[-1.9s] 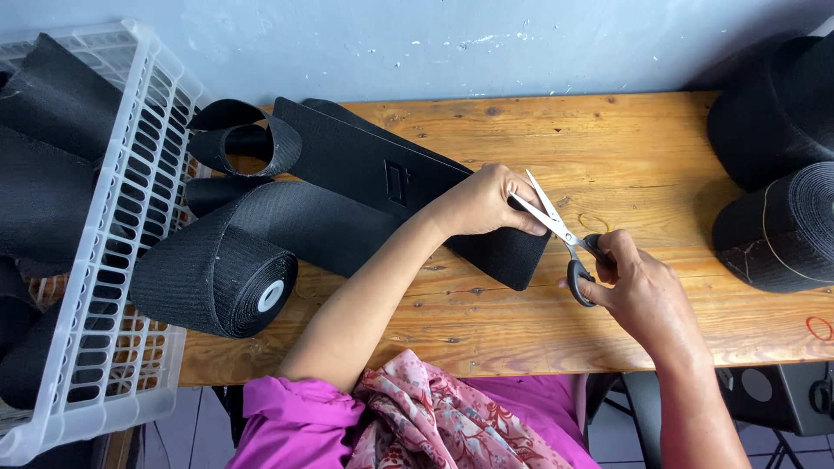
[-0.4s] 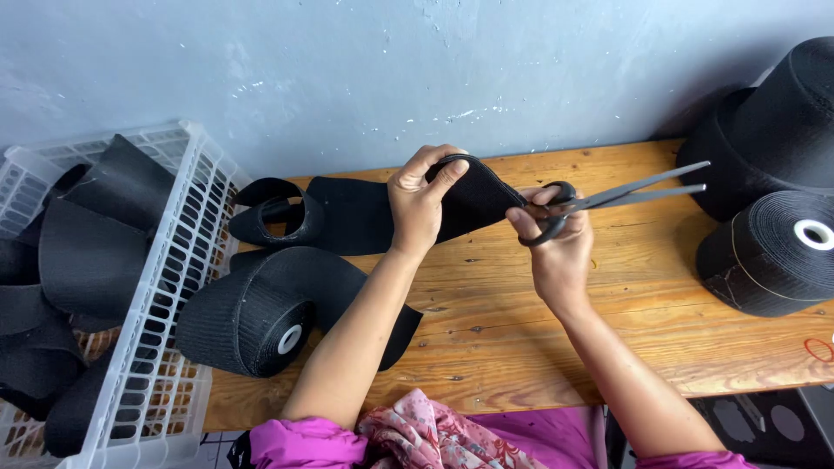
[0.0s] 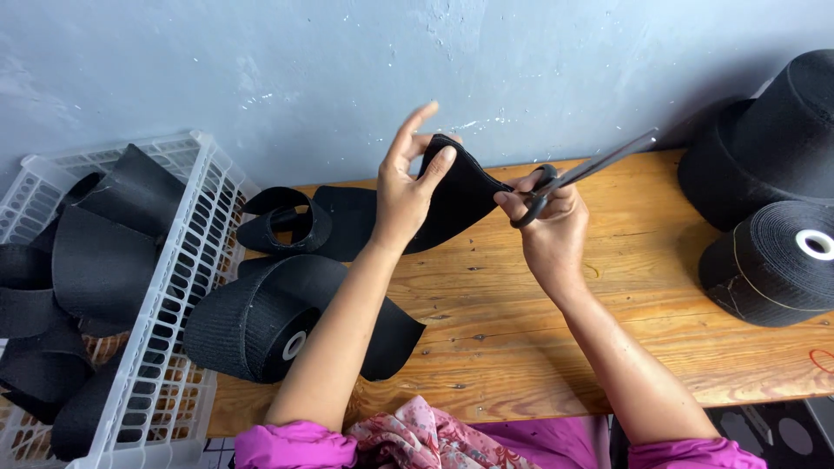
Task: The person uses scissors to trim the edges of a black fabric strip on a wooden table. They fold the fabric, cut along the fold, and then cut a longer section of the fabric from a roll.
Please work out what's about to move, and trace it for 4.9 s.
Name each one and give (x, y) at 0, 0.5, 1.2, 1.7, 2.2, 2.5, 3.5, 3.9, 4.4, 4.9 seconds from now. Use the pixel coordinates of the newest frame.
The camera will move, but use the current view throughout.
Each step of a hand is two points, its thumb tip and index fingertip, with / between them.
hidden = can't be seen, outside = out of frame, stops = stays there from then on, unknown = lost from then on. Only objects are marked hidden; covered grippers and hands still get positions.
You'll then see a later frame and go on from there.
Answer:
black-handled scissors: (563, 182) (544, 183) (547, 185) (556, 188) (559, 179) (563, 177) (503, 226) (501, 222) stops
black strip with logo cutout: (420, 221) (408, 236) (413, 240) (417, 245) (416, 250) (364, 218) (413, 253) stops
left hand: (454, 152)/(435, 107) (474, 199)/(469, 183) (482, 203)/(480, 190) (485, 187)/(483, 186) (483, 186)/(493, 179) (485, 188)/(490, 181) (482, 198)/(485, 190) (485, 202)/(483, 198) (483, 199)/(485, 193) (484, 198)/(478, 197)
right hand: (492, 192)/(520, 190) (476, 201)/(502, 197) (480, 203)/(507, 198) (487, 199)/(519, 187) (484, 193)/(515, 186) (490, 194)/(521, 184) (486, 265)/(510, 250) (482, 264)/(511, 245) (484, 257)/(517, 240) (479, 256)/(518, 244)

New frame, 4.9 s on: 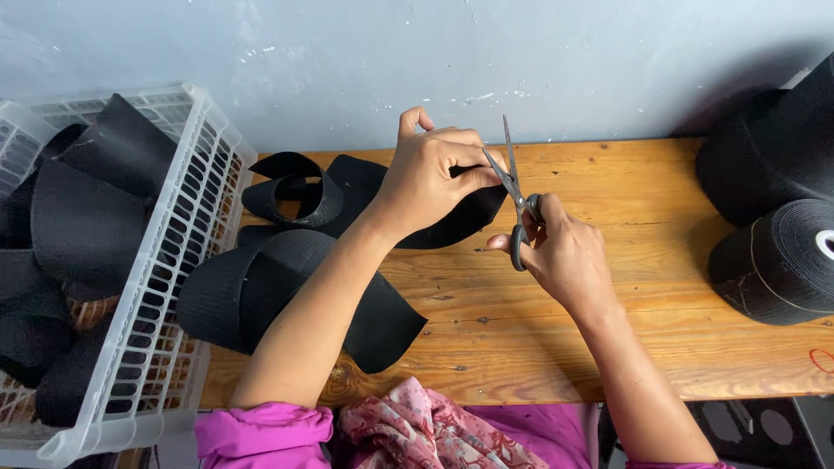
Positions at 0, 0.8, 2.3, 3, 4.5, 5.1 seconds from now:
black-handled scissors: (519, 199) (528, 206) (494, 256) (430, 270) stops
black strip with logo cutout: (424, 237) (429, 237) (423, 233) (391, 190) (520, 164) (473, 139)
plain black fabric strip: hidden hidden hidden hidden (429, 98) (374, 86)
left hand: (508, 178)/(501, 177) (509, 186)/(509, 178) (519, 188)/(510, 174) (524, 156)/(528, 123) (415, 259)/(357, 167) (402, 172)/(391, 170)
right hand: (492, 239)/(533, 229) (515, 248)/(559, 235) (515, 267)/(525, 265) (486, 176)/(484, 177) outside outside

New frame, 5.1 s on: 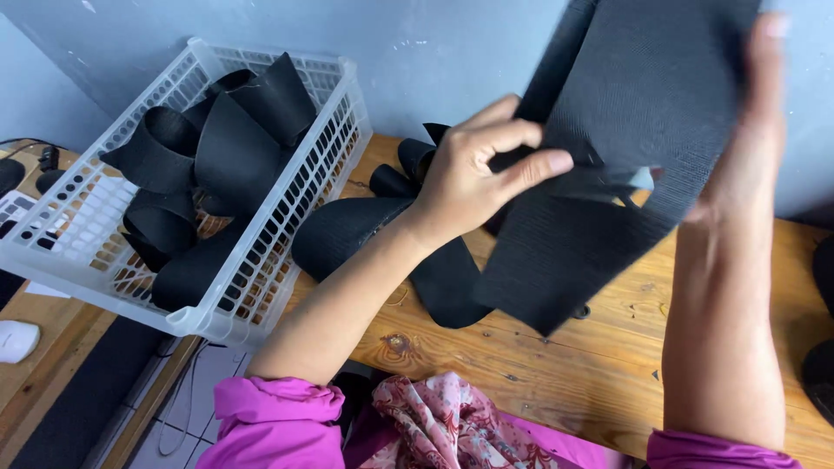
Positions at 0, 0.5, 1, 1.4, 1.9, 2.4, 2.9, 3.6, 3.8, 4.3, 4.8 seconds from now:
black strip with logo cutout: (632, 150) (587, 163) (544, 168) (546, 168) (565, 153) (654, 180) (701, 167) (727, 172) (727, 181) (717, 184) (707, 187)
plain black fabric strip: (545, 85) (367, 108) (269, 121) (218, 128) (257, 146) stops
curled black fabric scrap: (421, 154) (421, 154) (421, 154) (421, 154) (421, 154) (421, 154) (493, 90) (560, 205) (574, 193) (569, 188) (480, 164)
small tightly rolled black scrap: (391, 182) (391, 182) (391, 182) (391, 182) (391, 182) (391, 182) (391, 182) (493, 160) (507, 155) (507, 155) (427, 121)
right hand: (756, 31)/(685, 8) (613, 112)/(612, 115) (568, 155)/(566, 148) (571, 155)/(570, 153) (603, 139)/(602, 124) (708, 152)/(694, 132) (766, 146)/(762, 122) (804, 153)/(800, 127) (807, 157)/(803, 127) (795, 160)/(793, 133) (788, 157)/(783, 135)

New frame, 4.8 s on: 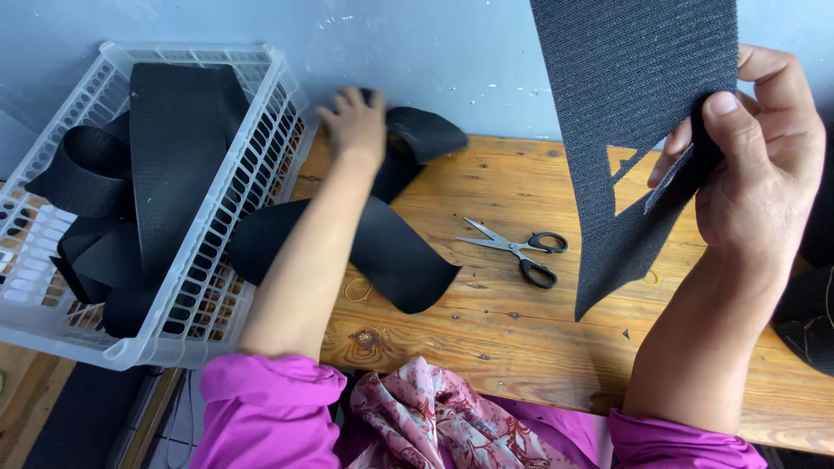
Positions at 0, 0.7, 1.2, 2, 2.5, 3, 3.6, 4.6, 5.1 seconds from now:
black strip with logo cutout: (642, 137) (640, 139) (663, 136) (544, 207) (525, 286) (650, 171) (496, 229) (492, 246) (543, 233)
small black fabric roll with white core: (274, 244) (289, 250) (297, 261) (347, 235) (333, 231) (322, 267) (324, 253) (332, 261) (333, 262)
curled black fabric scrap: (410, 141) (368, 149) stops
small tightly rolled black scrap: (365, 100) (321, 138) stops
left hand: (376, 134)/(378, 90) (342, 229)/(321, 193) (378, 217)/(383, 210) (447, 186)/(453, 181) (465, 218)/(488, 224) (453, 208)/(466, 150) (492, 154)/(505, 103) (491, 233)/(498, 202) (489, 268)/(487, 184)
right hand: (716, 95)/(713, 71) (720, 96)/(724, 63) (746, 96)/(754, 63) (589, 191)/(587, 180) (565, 267)/(552, 260) (704, 148)/(724, 134) (530, 225)/(536, 210) (637, 167)/(647, 173) (759, 72)/(763, 97)

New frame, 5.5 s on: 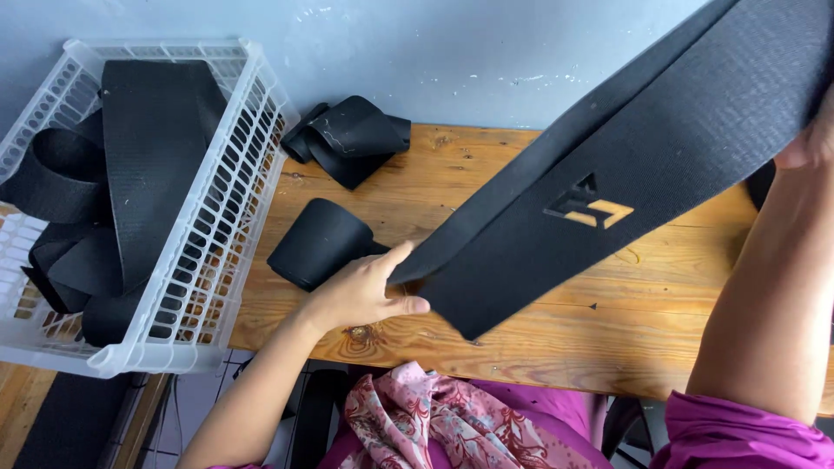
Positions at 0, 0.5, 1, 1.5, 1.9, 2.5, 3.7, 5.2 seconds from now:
black strip with logo cutout: (599, 193) (608, 193) (586, 193) (507, 203) (588, 239) (553, 239) (507, 243) (561, 235)
small black fabric roll with white core: (319, 245) (327, 251) (279, 236) (268, 278) (296, 262) (296, 262) (296, 262) (312, 245)
left hand: (433, 308)/(426, 240) (452, 302)/(433, 243) (371, 253)/(401, 236) (389, 290)/(426, 262) (434, 293)/(424, 232) (429, 271)/(414, 222) (418, 277)/(404, 229) (270, 189)/(297, 182)
right hand: outside/(786, 5) outside/(802, 47) unknown

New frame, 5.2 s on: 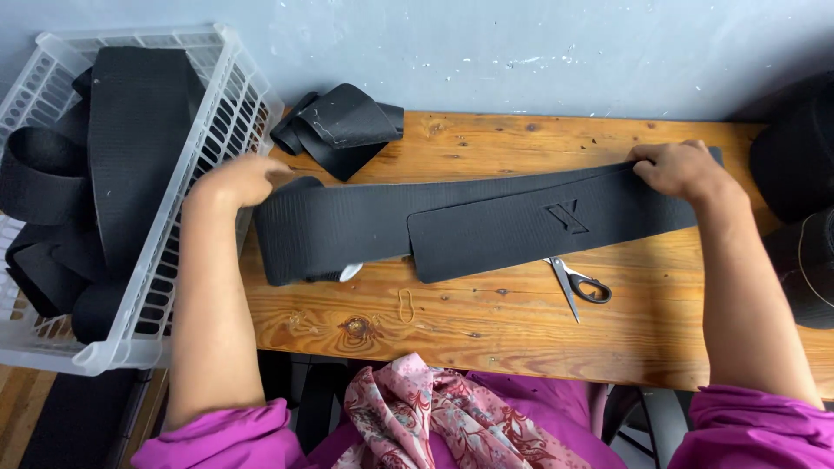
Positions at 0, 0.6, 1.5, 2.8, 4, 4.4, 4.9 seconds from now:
black-handled scissors: (558, 264) (558, 264) (558, 264) (558, 264) (542, 318) stops
black strip with logo cutout: (560, 219) (566, 206) (564, 196) stops
small black fabric roll with white core: (306, 234) (312, 218) stops
left hand: (260, 176)/(289, 170) (446, 259)/(432, 191) (441, 259)/(432, 203) (446, 263)/(425, 195) stops
right hand: (642, 166)/(633, 168) (642, 165)/(634, 153) (519, 243)/(507, 214) (525, 247)/(508, 216) (563, 355)/(562, 330) (556, 294)/(542, 265) (646, 244)/(664, 244)

